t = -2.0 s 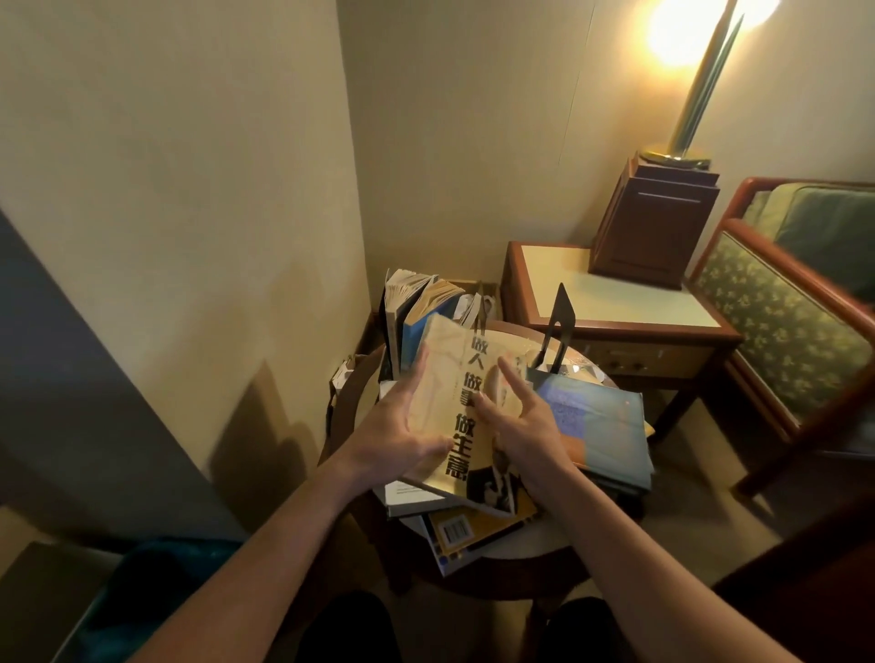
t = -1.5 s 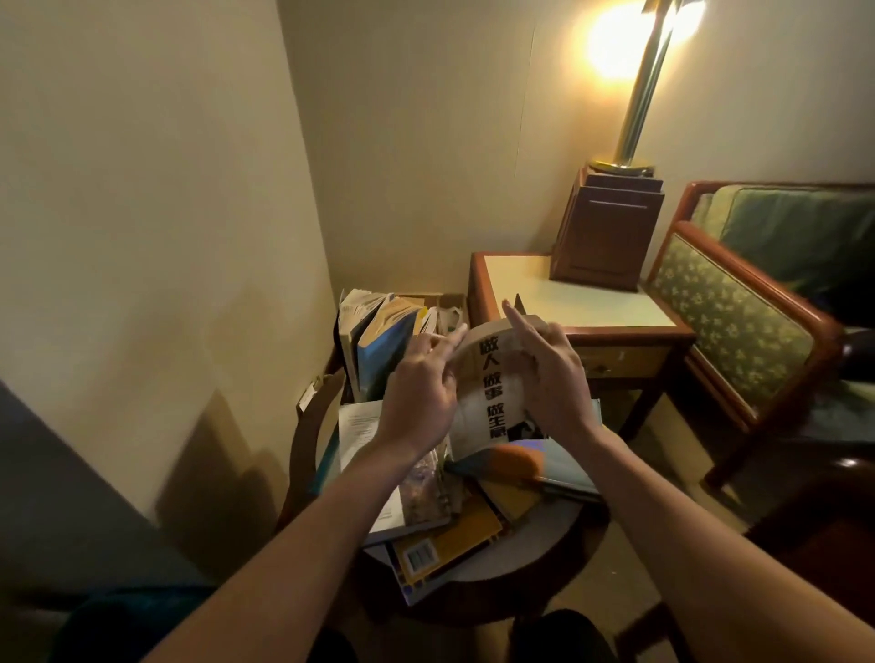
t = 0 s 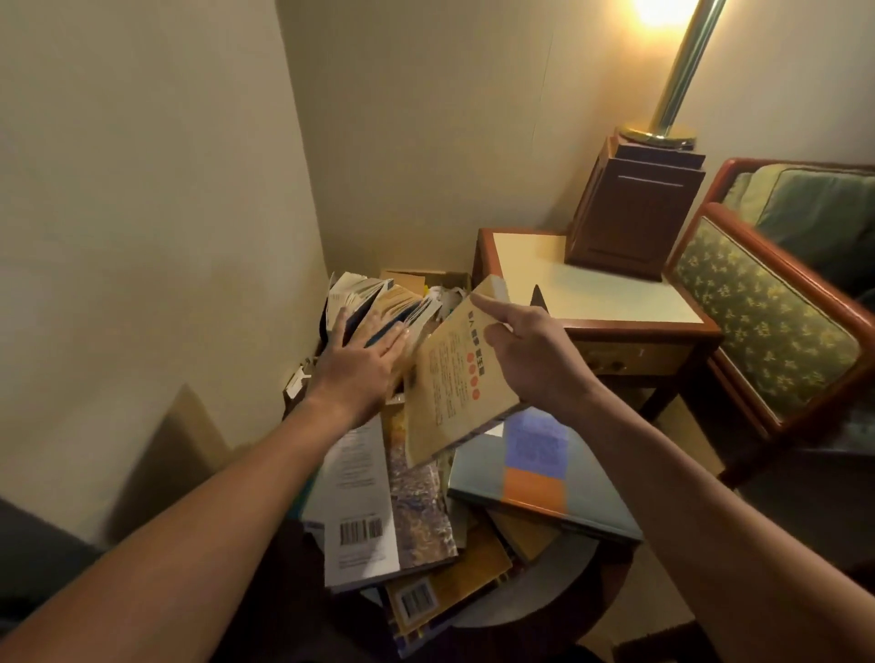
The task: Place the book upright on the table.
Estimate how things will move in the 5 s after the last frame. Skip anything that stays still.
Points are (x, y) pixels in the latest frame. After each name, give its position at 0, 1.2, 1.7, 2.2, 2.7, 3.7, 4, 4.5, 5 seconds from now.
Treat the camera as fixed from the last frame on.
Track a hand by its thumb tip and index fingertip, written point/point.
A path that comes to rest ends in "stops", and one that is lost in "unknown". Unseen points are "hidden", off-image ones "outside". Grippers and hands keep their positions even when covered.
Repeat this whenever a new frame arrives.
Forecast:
cream paperback with black Chinese title: (459, 372) (386, 345) (377, 340) (373, 341) (430, 339) stops
textbook with white and mottled purple-gold cover: (387, 499) (387, 499) (387, 499) (387, 499) (387, 499) (382, 481) (383, 479) (384, 472) (377, 481)
left hand: (400, 366)/(409, 323) (347, 357)/(361, 311) (334, 363)/(337, 312) (338, 363)/(337, 312) (353, 376)/(347, 316) (367, 538)/(334, 484) (368, 541)/(336, 480) (362, 499)/(364, 470) (348, 503)/(344, 454)
right hand: (492, 317)/(472, 283) (374, 307)/(377, 285) (356, 359)/(369, 294) (352, 364)/(365, 296) (373, 380)/(397, 302) (424, 550)/(419, 472) (414, 563)/(407, 492) (400, 559)/(406, 497) (394, 545)/(407, 490)

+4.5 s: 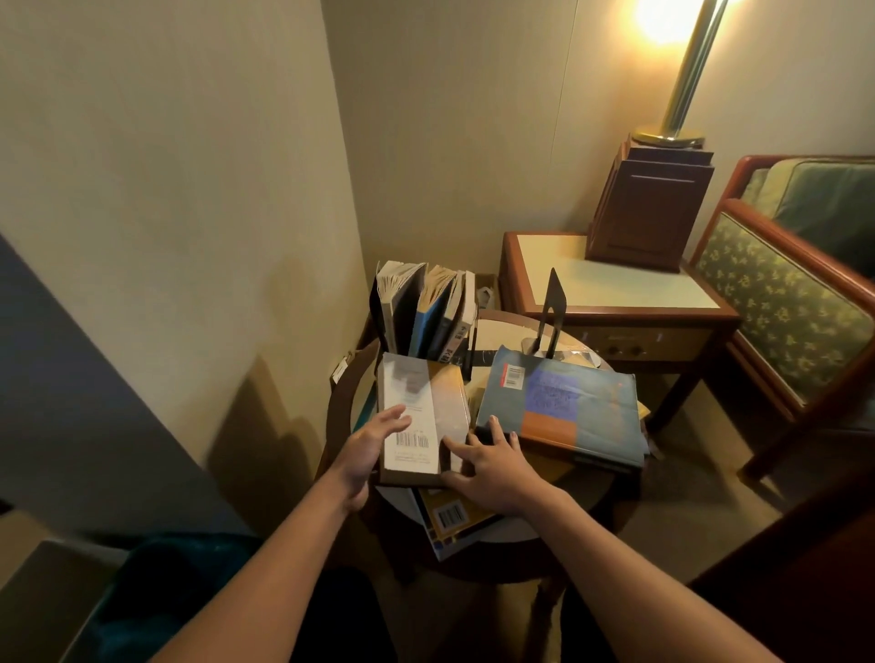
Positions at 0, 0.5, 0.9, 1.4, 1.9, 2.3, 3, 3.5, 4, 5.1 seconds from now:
textbook with white and mottled purple-gold cover: (424, 418) (418, 425) (422, 435) (545, 428) (575, 358) (519, 334) (450, 309) (430, 316) (428, 314) (442, 314)
left hand: (408, 425)/(409, 408) (397, 426)/(393, 392) (390, 429)/(408, 387) (497, 403)/(526, 377) (473, 332)/(486, 307) (438, 331)/(447, 290) (411, 342)/(412, 293) (391, 324)/(403, 287) (405, 315)/(413, 279) (412, 332)/(418, 303)
right hand: (438, 469)/(442, 430) (434, 457)/(443, 424) (486, 400)/(497, 386) (612, 382)/(583, 358) (630, 306)/(611, 300) (554, 274)/(538, 272) (452, 267)/(444, 258) (428, 286)/(426, 293) (429, 299)/(431, 295) (453, 327)/(443, 298)

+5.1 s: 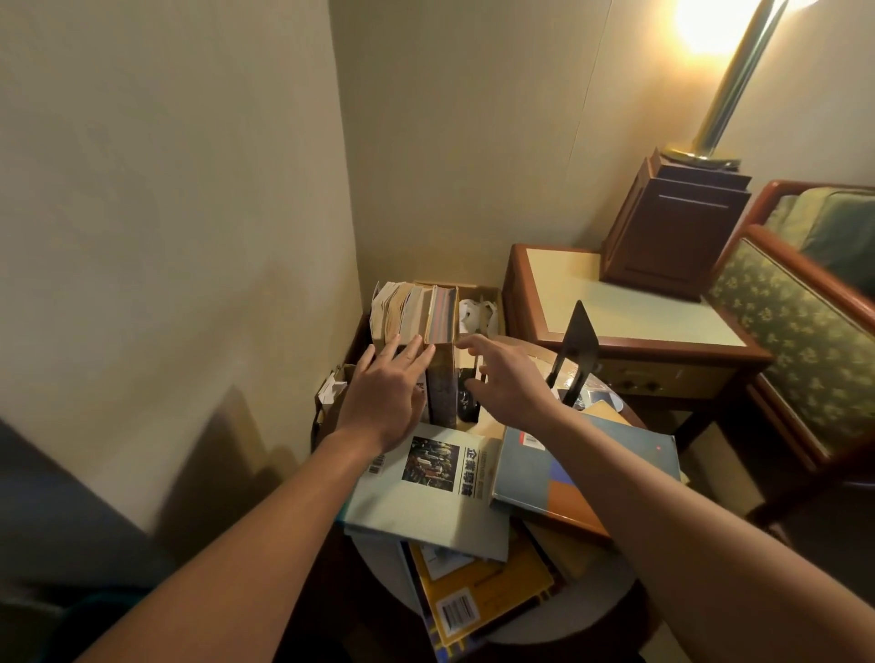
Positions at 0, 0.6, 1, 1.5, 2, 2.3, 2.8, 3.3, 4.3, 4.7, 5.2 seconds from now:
thick gray-blue book with purple and orange blocks: (581, 472) (581, 472) (574, 467) (572, 469) (578, 470) (578, 467) (590, 478) (592, 327) (481, 316) (477, 351) (471, 350)
left hand: (419, 379)/(427, 342) (505, 462)/(507, 413) (548, 482)/(527, 433) (554, 479)/(521, 425) (550, 489)/(516, 435) (548, 471)/(528, 435) (552, 477)/(557, 446) (499, 354)/(516, 324) (430, 350)/(432, 312) (448, 352)/(454, 317) (446, 359)/(444, 316)
right hand: (470, 378)/(458, 340) (564, 447)/(559, 408) (608, 484)/(603, 448) (618, 493)/(627, 453) (629, 493)/(643, 457) (623, 489)/(645, 457) (653, 499)/(651, 464) (671, 334)/(682, 285) (487, 292)/(470, 236) (469, 306)/(466, 272) (457, 307)/(461, 287)

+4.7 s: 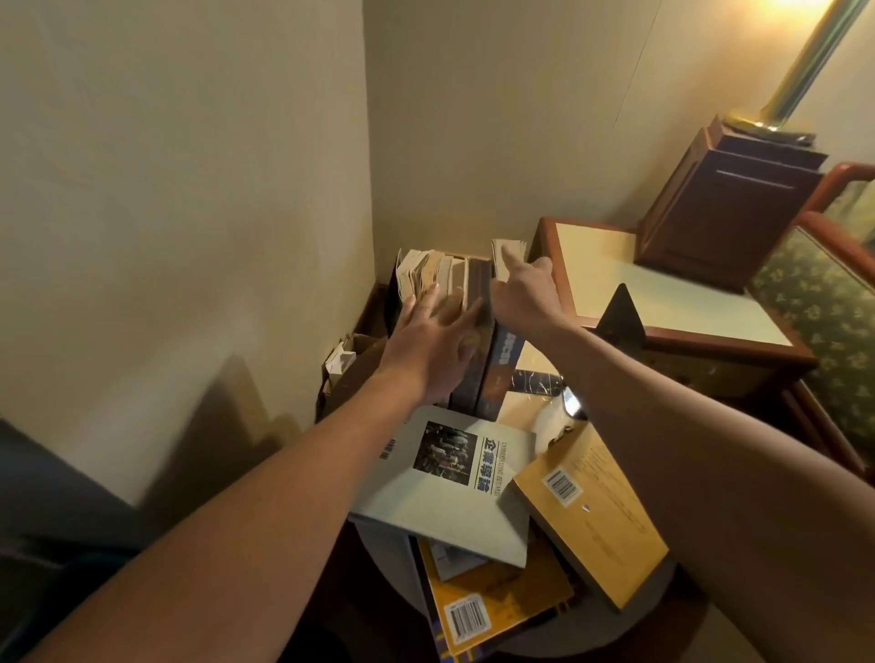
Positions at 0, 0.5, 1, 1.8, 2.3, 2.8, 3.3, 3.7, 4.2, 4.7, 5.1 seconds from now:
plain mustard-yellow book: (599, 509) (599, 509) (599, 509) (599, 509) (624, 494) (625, 489) (630, 485) (640, 496) (632, 451) (590, 353) (544, 338)
left hand: (475, 333)/(484, 292) (471, 340)/(473, 291) (468, 403)/(461, 336) (462, 559)/(449, 498) (599, 569)/(562, 503) (631, 548)/(579, 488) (611, 523)/(591, 443) (571, 517)/(586, 447) (547, 483)/(548, 437) (471, 459)/(453, 408) (474, 466)/(451, 409)
right hand: (502, 281)/(500, 242) (488, 281)/(493, 259) (506, 358)/(507, 320) (608, 563)/(600, 505) (638, 541)/(640, 489) (636, 519)/(645, 473) (649, 496)/(664, 448) (702, 487)/(697, 447) (708, 412)/(698, 370) (639, 314)/(627, 279) (556, 312)/(535, 264)

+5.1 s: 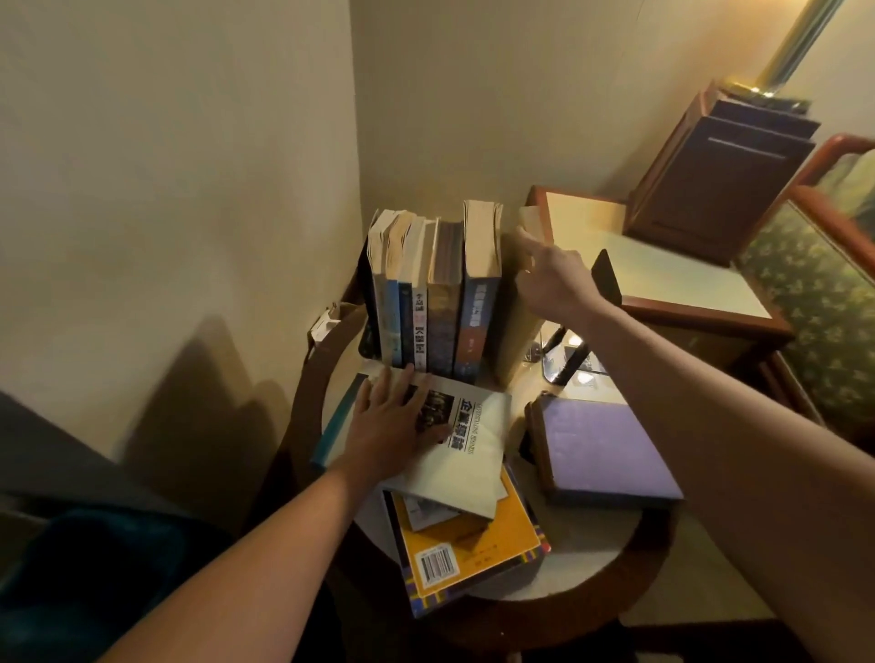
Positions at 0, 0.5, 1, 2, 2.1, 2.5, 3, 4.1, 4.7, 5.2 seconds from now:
plain mustard-yellow book: (520, 301) (500, 295) stops
pale green book with photo and teal stripe: (424, 435) (424, 435) (424, 435) (419, 432) (420, 434) (437, 435) (550, 443) (543, 314) (517, 313) (515, 304)
left hand: (448, 426)/(428, 372) (448, 427)/(428, 370) (432, 426)/(410, 379) (379, 438)/(369, 386) (382, 426)/(381, 390) (386, 431)/(382, 382) (481, 449)/(468, 397) (466, 481)/(451, 408) stops
right hand: (532, 275)/(514, 226) (501, 296)/(510, 228) (493, 352)/(523, 301) (464, 457)/(471, 414) (465, 461)/(469, 416) (488, 443)/(496, 408) (598, 433)/(611, 376) (562, 292)/(551, 250) (509, 338)/(520, 247) (503, 324)/(519, 245)

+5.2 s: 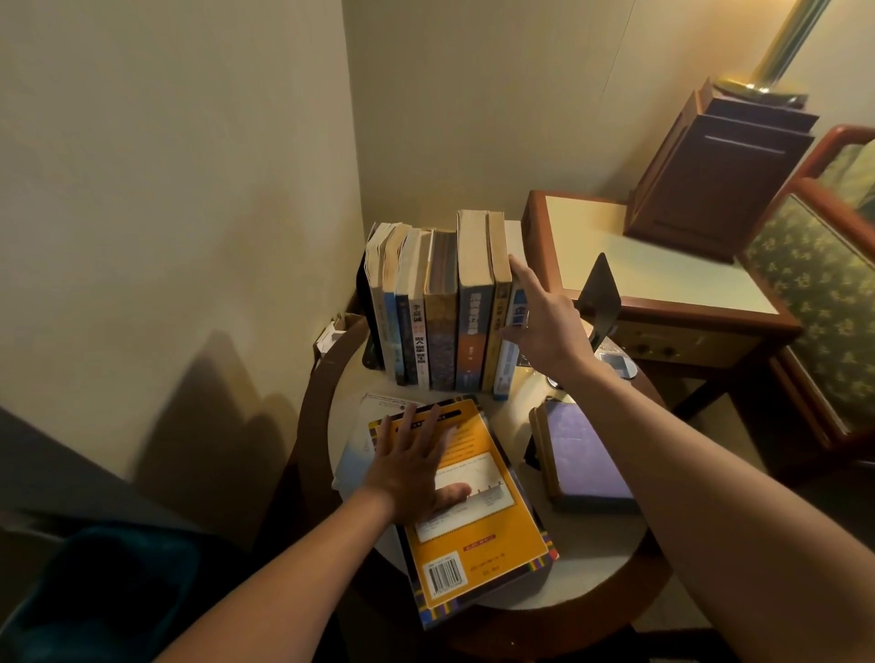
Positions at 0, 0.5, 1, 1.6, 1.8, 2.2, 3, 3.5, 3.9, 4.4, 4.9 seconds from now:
orange book with striped border: (462, 502) (462, 502) (453, 527) (459, 546) (461, 549) (463, 560) outside (641, 610) (655, 412) (571, 325) (533, 335)
left hand: (470, 488)/(454, 419) (469, 487)/(452, 420) (461, 542)/(411, 474) (456, 553)/(422, 492) (438, 529)/(425, 486) (433, 523)/(430, 465) (482, 533)/(523, 492) (493, 491)/(515, 489) (444, 464)/(424, 433) (427, 477)/(415, 429) (429, 478)/(416, 428)
right hand: (502, 332)/(515, 254) (503, 350)/(533, 263) (492, 576)/(490, 512) (470, 608)/(479, 529) (478, 614)/(477, 533) (468, 567)/(476, 512) (632, 557)/(593, 469) (688, 503)/(661, 419) (700, 358)/(711, 293) (605, 287)/(602, 241) (528, 334)/(528, 245)

